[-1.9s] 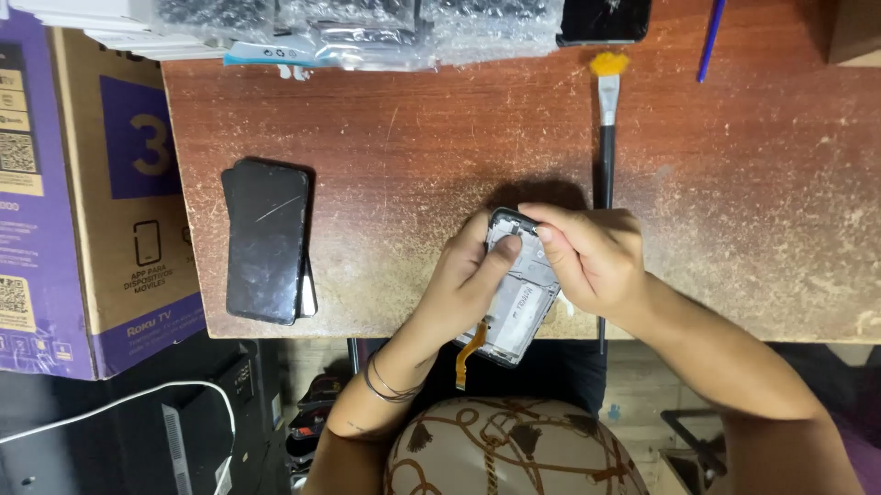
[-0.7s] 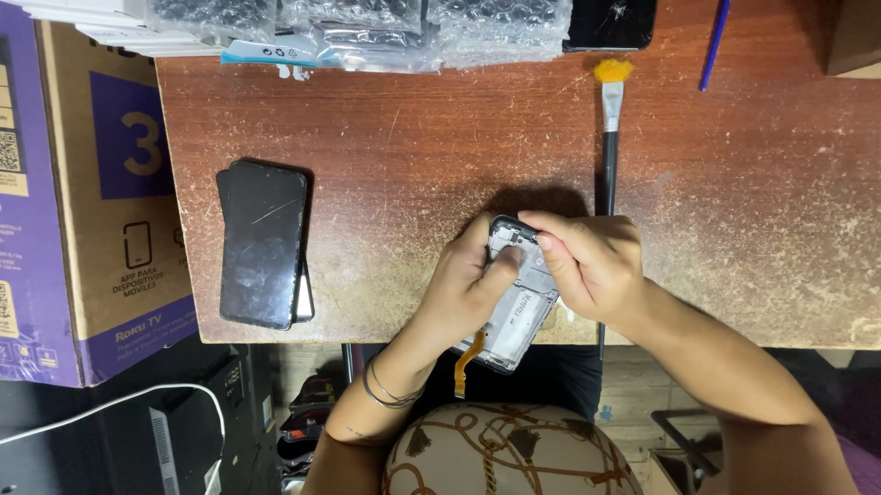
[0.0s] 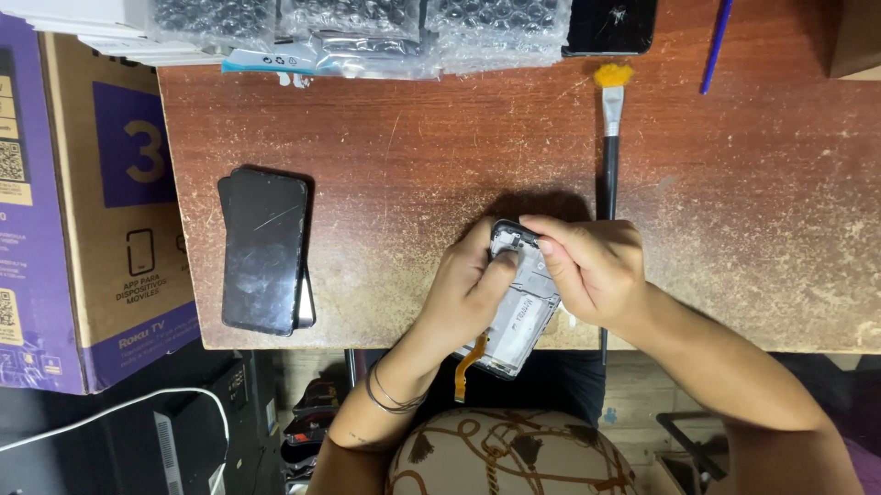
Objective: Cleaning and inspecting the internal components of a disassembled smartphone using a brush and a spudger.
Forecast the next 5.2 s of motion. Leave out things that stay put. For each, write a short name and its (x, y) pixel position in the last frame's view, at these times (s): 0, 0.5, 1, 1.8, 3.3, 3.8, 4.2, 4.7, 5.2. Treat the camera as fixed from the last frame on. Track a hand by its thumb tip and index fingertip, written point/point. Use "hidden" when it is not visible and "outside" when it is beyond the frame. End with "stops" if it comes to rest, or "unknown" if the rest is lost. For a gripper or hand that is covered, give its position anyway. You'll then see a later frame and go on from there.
left hand: (509, 257)/(518, 255) (508, 263)/(520, 256) (509, 261)/(518, 253) (507, 260)/(519, 254) (499, 274)/(508, 258) stops

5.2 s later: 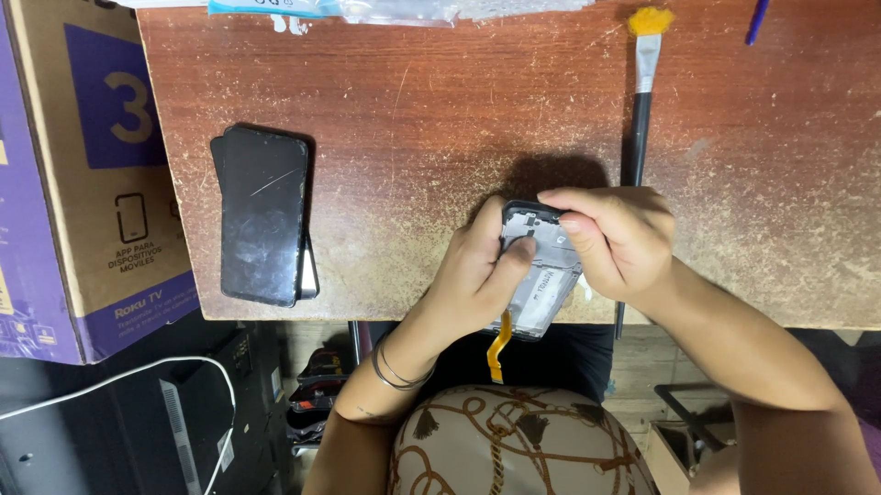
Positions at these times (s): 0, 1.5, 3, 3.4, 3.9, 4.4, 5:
disassembled smartphone frame with orange flex cable: (531, 269) (532, 269) (534, 270) (530, 270) (535, 262) (538, 254) (544, 249)
left hand: (519, 240)/(528, 229) (521, 243)/(528, 230) (529, 240)/(525, 237) (509, 230)/(521, 236) (516, 233)/(530, 196) (525, 232)/(511, 183) (499, 231)/(495, 199)
right hand: (570, 214)/(550, 197) (571, 215)/(551, 196) (568, 213)/(547, 195) (571, 214)/(550, 196) (580, 204)/(560, 187) (587, 191)/(564, 177) (593, 182)/(570, 168)

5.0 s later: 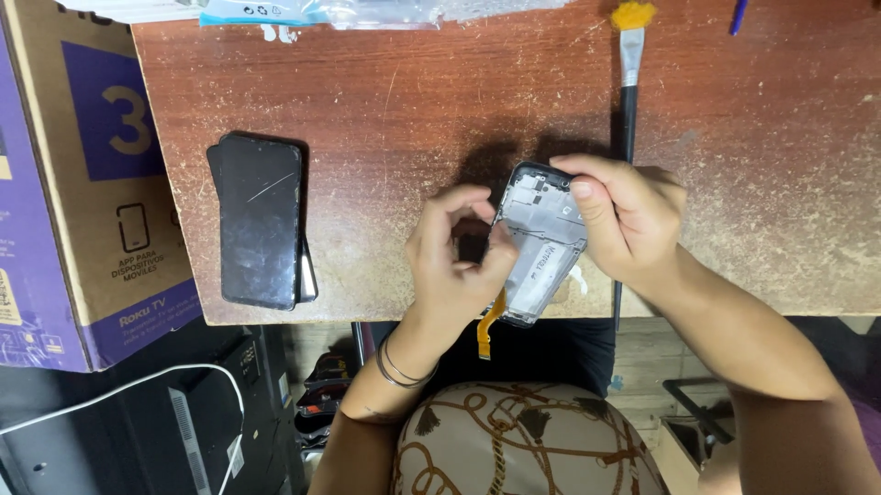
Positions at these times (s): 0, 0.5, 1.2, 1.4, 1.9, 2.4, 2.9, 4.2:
disassembled smartphone frame with orange flex cable: (534, 243) (543, 229) (541, 227) (540, 228) (537, 229) (529, 234) (531, 253) (542, 253)
left hand: (490, 227)/(484, 195) (501, 222)/(513, 208) (500, 231)/(500, 239) (492, 235)/(501, 237) (495, 237)/(500, 242) (392, 364)/(426, 361) (529, 229)/(531, 185) (541, 225)/(545, 218)
right hand: (580, 175)/(558, 162) (596, 158)/(571, 149) (594, 149)/(568, 140) (593, 148)/(567, 139) (594, 154)/(567, 144) (593, 176)/(572, 153) (592, 196)/(566, 178) (596, 203)/(568, 181)

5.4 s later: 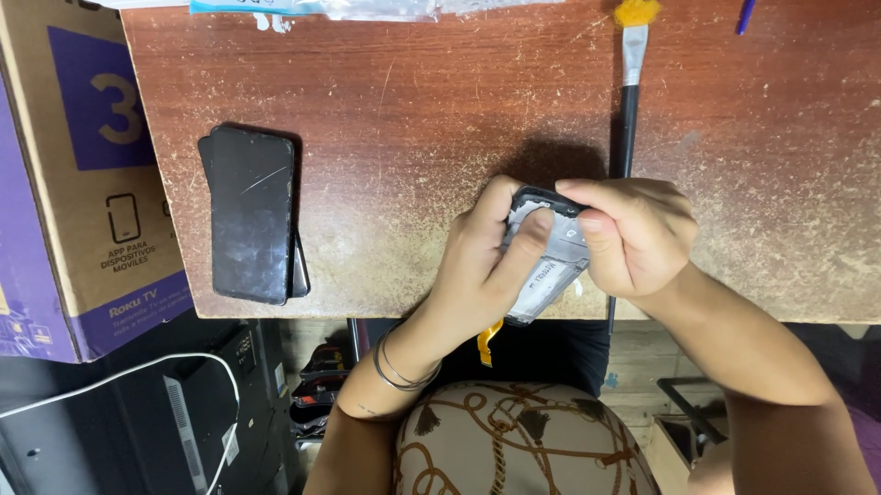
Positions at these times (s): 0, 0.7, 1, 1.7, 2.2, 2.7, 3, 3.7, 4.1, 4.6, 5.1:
left hand: (538, 217)/(540, 220) (534, 212)/(538, 214) (531, 213)/(537, 213) (532, 215)/(539, 215) (534, 212)/(535, 218) (532, 215)/(536, 220) (530, 221)/(536, 225) (538, 219)/(544, 221) (533, 212)/(540, 220) (524, 232)/(541, 220) (536, 220)/(548, 219)

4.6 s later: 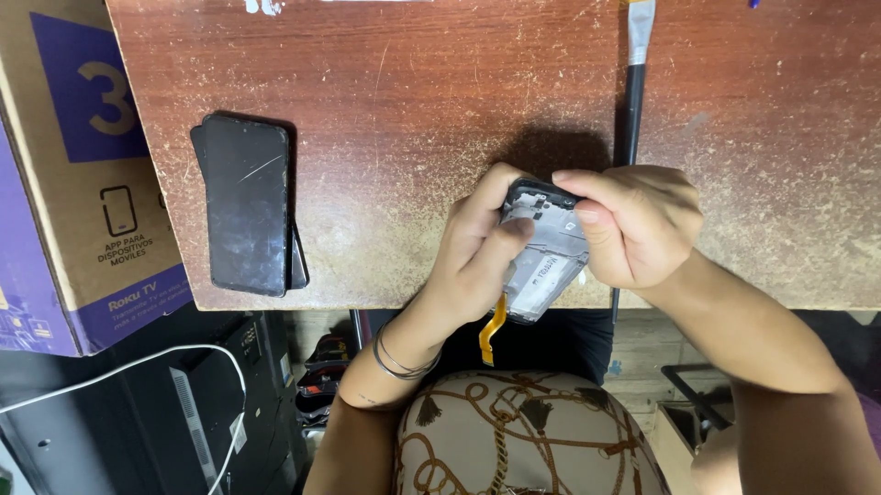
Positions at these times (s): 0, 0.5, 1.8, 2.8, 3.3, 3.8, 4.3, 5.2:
disassembled smartphone frame with orange flex cable: (535, 250) (534, 251) (526, 258) (533, 261) (532, 247) (526, 245) (524, 262) (528, 268)
left hand: (524, 219)/(542, 207) (536, 206)/(549, 205) (529, 227)/(508, 198) (529, 229)/(519, 220) (523, 270)/(511, 265) (562, 352)/(585, 375) (536, 233)/(541, 207) (515, 240)/(532, 235)
right hand: (589, 202)/(559, 174) (587, 202)/(556, 175) (577, 214)/(546, 184) (570, 212)/(550, 185) (588, 204)/(566, 173) (588, 194)/(567, 173) (581, 218)/(554, 187) (575, 237)/(542, 204)

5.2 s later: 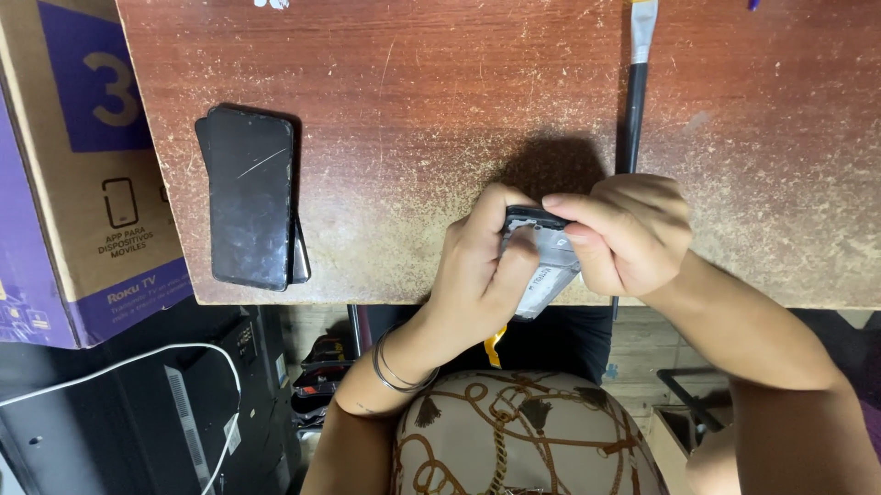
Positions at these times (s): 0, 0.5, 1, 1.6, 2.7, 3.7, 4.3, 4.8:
disassembled smartphone frame with orange flex cable: (531, 260) (532, 254) (531, 253) (504, 241) (475, 228) (482, 256) stops
black-handled brush with yellow bristles: (632, 139) (632, 139) (632, 139) (643, 123) (620, 290) (590, 130) (573, 132) (573, 132)
left hand: (519, 232)/(536, 227) (476, 197)/(514, 182) (497, 229)/(539, 183) (448, 229)/(498, 181) (424, 227)/(520, 199) (461, 220)/(465, 234) (469, 218)/(467, 227) (469, 216)/(468, 220)
right hand: (579, 228)/(546, 196) (588, 210)/(556, 183) (590, 178)/(559, 158) (655, 123)/(652, 66) (592, 285)/(602, 272) (628, 117)/(569, 95) (543, 204)/(526, 183) (522, 215)/(518, 193)

